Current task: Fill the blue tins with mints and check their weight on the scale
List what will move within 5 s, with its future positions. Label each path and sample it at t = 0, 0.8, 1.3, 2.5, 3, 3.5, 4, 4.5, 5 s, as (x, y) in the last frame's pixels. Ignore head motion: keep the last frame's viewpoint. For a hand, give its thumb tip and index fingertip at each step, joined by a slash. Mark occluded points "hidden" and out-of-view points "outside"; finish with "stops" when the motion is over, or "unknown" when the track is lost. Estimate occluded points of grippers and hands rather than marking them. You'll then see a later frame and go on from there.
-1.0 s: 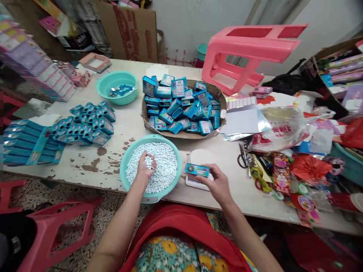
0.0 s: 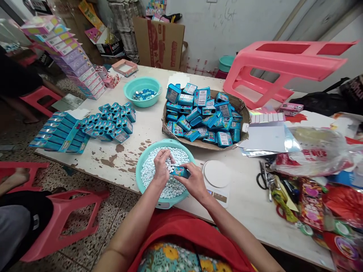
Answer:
blue mint tin: (180, 172) (178, 167) (189, 169) (182, 168) (181, 168) (183, 166) (195, 165) (180, 169) (178, 169)
left hand: (170, 151)/(170, 155) (160, 148)/(163, 149) (175, 166)/(172, 165) (170, 146)/(172, 156) (175, 145)/(176, 149) (175, 144)/(177, 146) (181, 166)/(179, 165) (165, 149)/(167, 153) (169, 148)/(169, 157)
right hand: (175, 175)/(179, 168) (176, 171)/(181, 164) (187, 174)/(192, 167) (178, 172)/(183, 164) (179, 170)/(184, 163) (183, 171)/(188, 162) (200, 170)/(203, 162) (180, 171)/(184, 164) (177, 173)/(180, 165)

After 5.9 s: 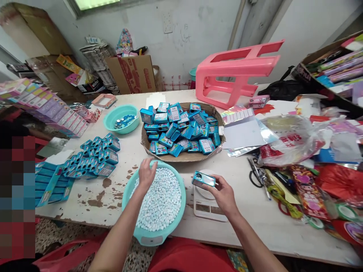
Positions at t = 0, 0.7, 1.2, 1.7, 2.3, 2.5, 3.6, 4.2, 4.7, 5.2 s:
blue mint tin: (204, 180) (212, 178) stops
blue mint tin: (161, 148) (162, 144) (178, 218) (176, 232) (167, 199) (164, 199) (163, 195) (164, 194) (163, 195) (176, 199)
left hand: (158, 162)/(156, 159) (158, 144)/(156, 143) (169, 194)/(173, 198) (172, 183)/(169, 181) (148, 185)/(149, 187) (143, 183)/(146, 186) (147, 175)/(150, 181) (147, 175)/(151, 180) (140, 175)/(148, 176) (166, 193)/(166, 190)
right hand: (204, 184)/(208, 177) (217, 184)/(221, 175) (175, 225)/(174, 212) (171, 252)/(174, 228) (164, 206)/(165, 197) (159, 206)/(159, 198) (159, 200)/(160, 192) (158, 200)/(160, 192) (158, 204)/(163, 194) (170, 205)/(176, 195)

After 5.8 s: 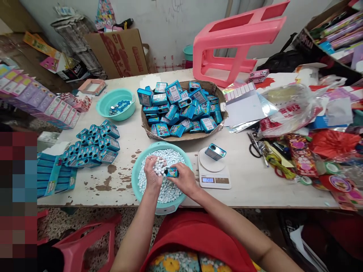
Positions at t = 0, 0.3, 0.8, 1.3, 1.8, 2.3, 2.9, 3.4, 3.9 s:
blue mint tin: (171, 172) (170, 171) (170, 169) (170, 166) (168, 166) (172, 169) (257, 182) (263, 183) (260, 179)
left hand: (156, 158)/(155, 159) (153, 153)/(152, 153) (153, 148)/(153, 150) (157, 146)/(158, 150) (152, 147)/(154, 152) (158, 148)/(156, 153) (186, 156)/(184, 156) (216, 146)/(220, 144) (216, 145)/(219, 144)
right hand: (170, 176)/(170, 169) (167, 175)/(169, 167) (167, 172)/(169, 163) (166, 170)/(168, 162) (165, 171)/(167, 163) (170, 175)/(173, 166) (256, 181)/(261, 177) (265, 180)/(269, 178) (261, 177)/(265, 175)

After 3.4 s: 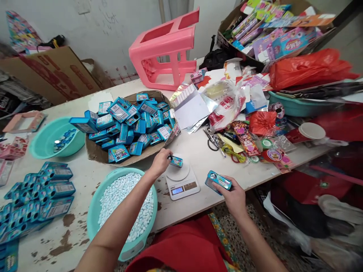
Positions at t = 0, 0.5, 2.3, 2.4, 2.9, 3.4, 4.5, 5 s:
blue mint tin: (176, 161) (176, 162) hidden (74, 210) stops
blue mint tin: (218, 182) (214, 180) (176, 170) (176, 170) (176, 170) (150, 186) (171, 170) (172, 169)
blue mint tin: (136, 148) (136, 148) (136, 148) (136, 148) (136, 148) (136, 148) (136, 148) (142, 143)
right hand: (215, 183)/(220, 177) (210, 181)/(216, 175) (195, 172)/(196, 166) (200, 173)/(200, 170) (185, 177)/(189, 167) (149, 193)/(147, 183) (171, 175)/(175, 167) (196, 176)/(199, 168)

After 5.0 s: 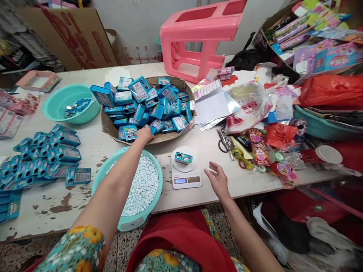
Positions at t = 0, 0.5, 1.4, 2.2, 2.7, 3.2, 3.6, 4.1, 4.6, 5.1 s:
blue mint tin: (183, 158) (183, 158) (141, 156) (84, 162) stops
blue mint tin: (154, 128) (149, 135) (213, 176) (178, 185) (147, 180) (132, 188) (131, 188) (129, 186) (130, 182) (131, 183)
left hand: (154, 136)/(148, 129) (146, 143)/(141, 135) (136, 161)/(131, 153) (118, 179)/(114, 175) (126, 172)/(125, 174) (97, 179)/(105, 181) (95, 176)/(102, 178) (98, 172)/(103, 179) (96, 169)/(103, 175) (97, 168)/(106, 173)
right hand: (206, 170)/(210, 163) (205, 170)/(207, 164) (209, 176)/(214, 171) (181, 175)/(181, 173) (139, 187)/(146, 175) (127, 195)/(127, 186) (125, 194)/(124, 184) (122, 194)/(121, 183) (122, 191)/(121, 181) (125, 188)/(123, 178)

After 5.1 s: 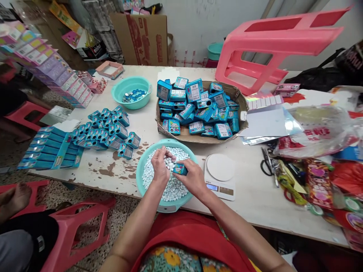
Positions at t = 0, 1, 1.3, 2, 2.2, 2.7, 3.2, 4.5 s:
blue mint tin: (179, 169) (182, 170) (191, 170) (188, 169) (180, 172) (180, 171) (179, 167) (227, 166)
left hand: (165, 146)/(168, 154) (173, 148)/(175, 152) (172, 152)/(173, 153) (170, 159)/(168, 163) (167, 155)/(166, 158) (160, 149)/(166, 155) (164, 147)/(168, 154) (178, 153)/(179, 150)
right hand: (176, 172)/(176, 163) (178, 174)/(178, 165) (189, 177)/(192, 167) (186, 173)/(188, 164) (179, 175)/(179, 168) (177, 174)/(178, 164) (177, 172)/(177, 163) (225, 169)/(228, 162)

